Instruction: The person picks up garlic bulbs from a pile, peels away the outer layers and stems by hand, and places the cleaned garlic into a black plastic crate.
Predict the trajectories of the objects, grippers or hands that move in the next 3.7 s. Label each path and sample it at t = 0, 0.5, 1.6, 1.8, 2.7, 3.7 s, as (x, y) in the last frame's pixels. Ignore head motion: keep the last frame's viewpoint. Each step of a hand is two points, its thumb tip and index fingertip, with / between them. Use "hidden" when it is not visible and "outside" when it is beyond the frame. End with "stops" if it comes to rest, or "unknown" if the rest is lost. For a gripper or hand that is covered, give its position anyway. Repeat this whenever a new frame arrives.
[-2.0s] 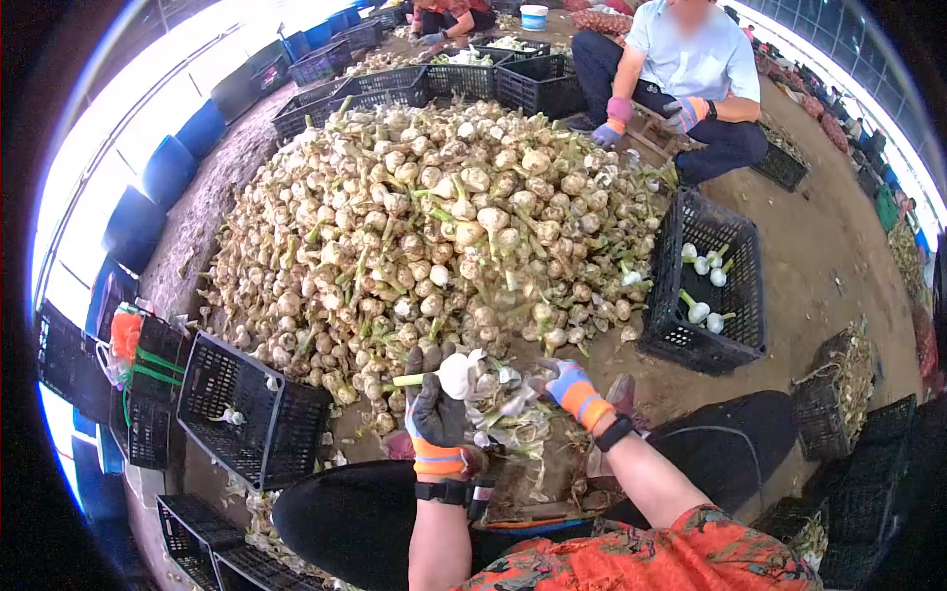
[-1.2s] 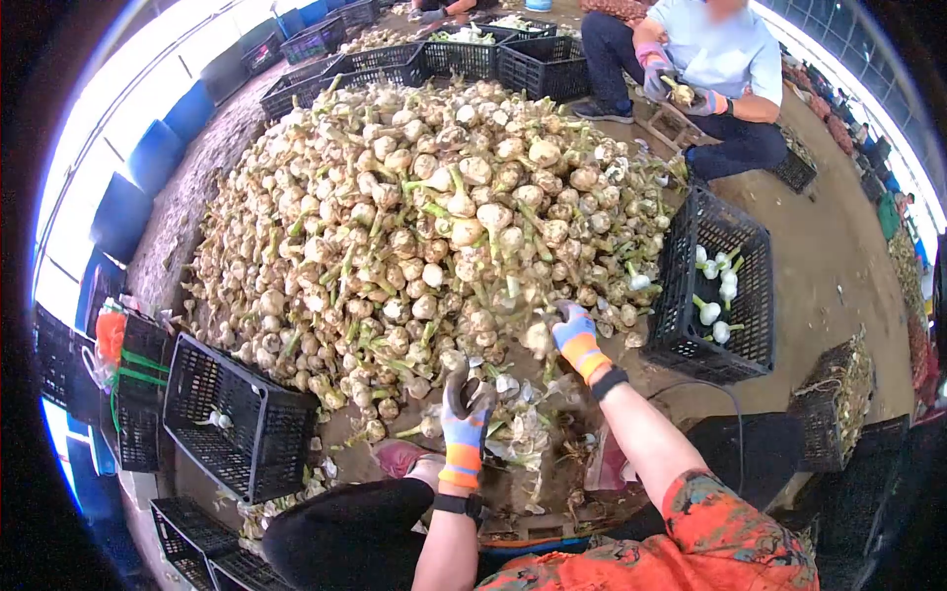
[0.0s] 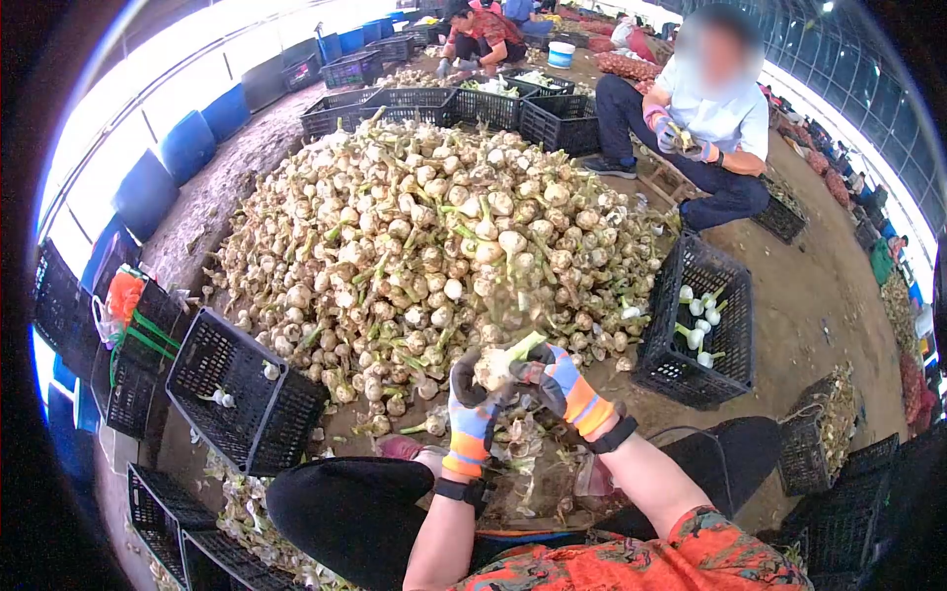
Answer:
garlic bulb with stem: (494, 368) (495, 376) (501, 399) (504, 400) (486, 375) (475, 382)
left hand: (509, 386)/(476, 354) (497, 374)/(485, 361) (527, 412)/(497, 366) (531, 412)/(502, 376) (480, 386)/(465, 372) (436, 370)/(456, 356)
right hand: (525, 366)/(517, 353) (535, 373)/(529, 350) (534, 400)/(530, 387) (529, 402)/(528, 388) (521, 383)/(519, 365) (538, 399)/(550, 382)

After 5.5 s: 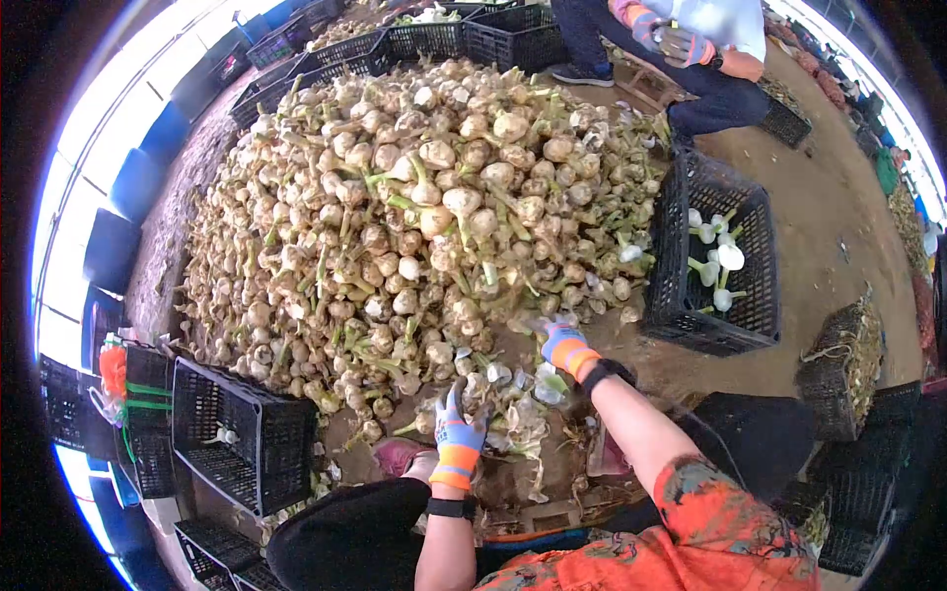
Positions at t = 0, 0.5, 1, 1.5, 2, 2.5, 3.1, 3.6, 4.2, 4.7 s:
garlic bulb with stem: hidden (534, 353) (461, 402) (456, 403) (450, 403) (447, 406) (461, 427) (457, 434) (458, 436) (428, 415)
left hand: (485, 408)/(464, 381) (483, 404)/(455, 375) (474, 419)/(439, 391) (471, 424)/(438, 399) (464, 431)/(426, 393) (442, 418)/(429, 384) (494, 451)/(444, 388) (490, 446)/(434, 395) (492, 450)/(436, 409) (439, 430)/(408, 404)
right hand: (558, 329)/(549, 320) (538, 352)/(531, 336) (472, 381)/(469, 368) (482, 392)/(473, 378) (485, 397)/(475, 369) (491, 403)/(479, 374) (511, 398)/(501, 373) (473, 418)/(470, 390) (484, 420)/(481, 404) (470, 398)/(472, 376)

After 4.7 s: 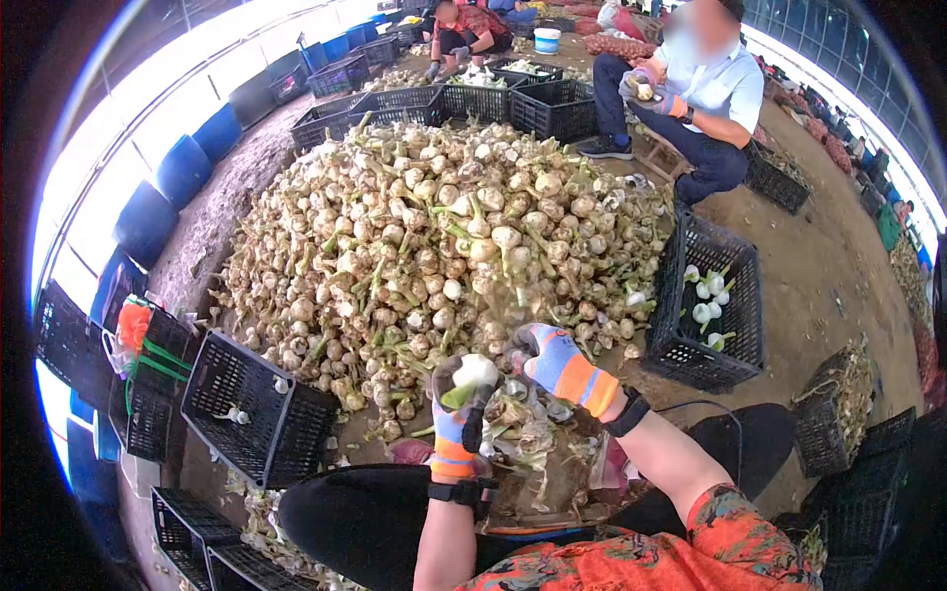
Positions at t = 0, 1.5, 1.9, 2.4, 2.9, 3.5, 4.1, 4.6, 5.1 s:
garlic bulb with stem: (475, 374) (462, 376) (462, 371) (464, 373) (466, 373) (446, 384) (448, 387) (630, 300) hidden
left hand: (482, 387)/(460, 364) (442, 381)/(441, 368) (465, 381)/(452, 369) (446, 382)/(442, 366) (464, 381)/(457, 369) (407, 385)/(431, 364) (411, 381)/(436, 358) (417, 379)/(437, 365) (489, 385)/(465, 360)
right hand: (512, 358)/(513, 346) (515, 366)/(521, 353) (490, 382)/(498, 366) (495, 374)/(503, 353) (492, 379)/(499, 358) (508, 382)/(508, 367) (516, 391)/(503, 366) (647, 314)/(622, 300) (544, 347)/(541, 350)

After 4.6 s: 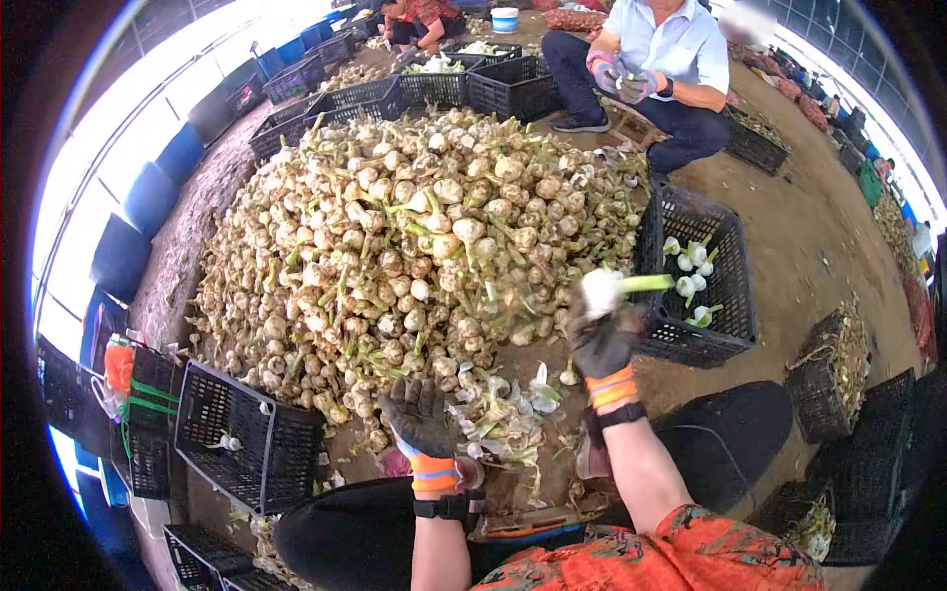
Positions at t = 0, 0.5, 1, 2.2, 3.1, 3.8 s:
garlic bulb with stem: hidden (513, 352) (444, 392) (445, 398) (452, 397) (439, 400)
left hand: (384, 398)/(405, 378) (462, 392)/(436, 368) (468, 403)/(430, 376) (411, 394)/(445, 381) (474, 406)/(437, 368) (473, 404)/(433, 377)
right hand: (622, 304)/(594, 290) (521, 338)/(518, 342) (455, 380)/(451, 365) (475, 387)/(465, 359) (474, 401)/(460, 372) (463, 421)/(444, 382)

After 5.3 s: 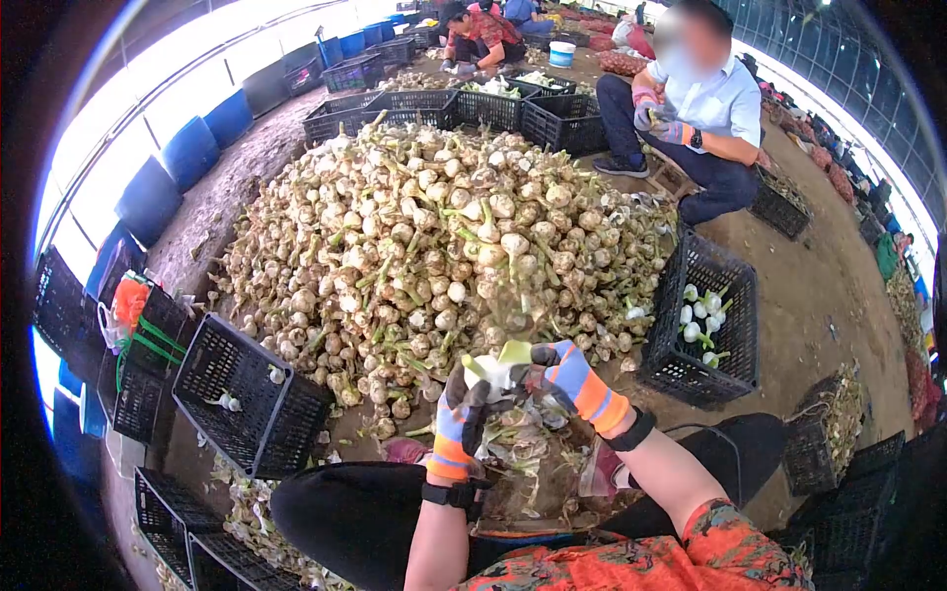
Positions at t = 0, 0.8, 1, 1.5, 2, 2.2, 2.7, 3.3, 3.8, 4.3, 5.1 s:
garlic bulb with stem: (493, 374) (492, 389) (494, 390) (479, 377) (482, 376) (483, 380) (304, 370) (225, 411) stops
small garlic bulb with stem: hidden hidden hidden hidden hidden hidden (579, 394) (493, 381) (480, 372) (471, 370) (470, 372)
left hand: (489, 388)/(481, 364) (520, 406)/(488, 360) (514, 402)/(486, 359) (475, 381)/(467, 365) (469, 379)/(461, 358) (454, 380)/(450, 358) (307, 398)/(324, 355) (476, 384)/(482, 380) (485, 385)/(463, 368) (483, 385)/(456, 368) (476, 377)/(468, 359)
right hand: (519, 378)/(513, 359) (523, 393)/(518, 372) (519, 389)/(516, 364) (506, 381)/(508, 350) (535, 358)/(548, 333) (543, 360)/(557, 340) (560, 421)/(563, 412) (512, 400)/(505, 390) (486, 365)/(479, 353) (489, 370)/(477, 358) (506, 372)/(496, 356)

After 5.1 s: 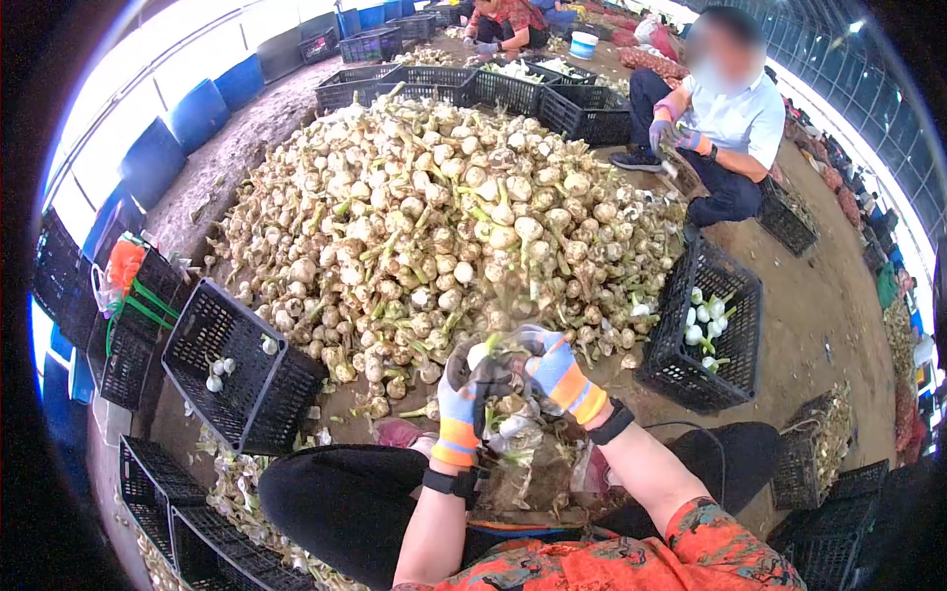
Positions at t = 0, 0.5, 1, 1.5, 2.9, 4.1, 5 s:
small garlic bulb with stem: (481, 358) (481, 361) (492, 373) (457, 359) (232, 380) stops
garlic bulb with stem: hidden hidden hidden hidden (423, 361) (445, 372) (429, 373)
left hand: (486, 363)/(478, 344) (501, 376)/(477, 337) (509, 386)/(489, 344) (449, 359)/(441, 353) (437, 374)/(407, 348) (457, 386)/(431, 354) (445, 382)/(406, 339)
right hand: (517, 360)/(508, 343) (522, 358)/(515, 336) (514, 367)/(512, 346) (483, 370)/(483, 349) (438, 351)/(434, 345) (482, 373)/(475, 363) (510, 348)/(513, 324)

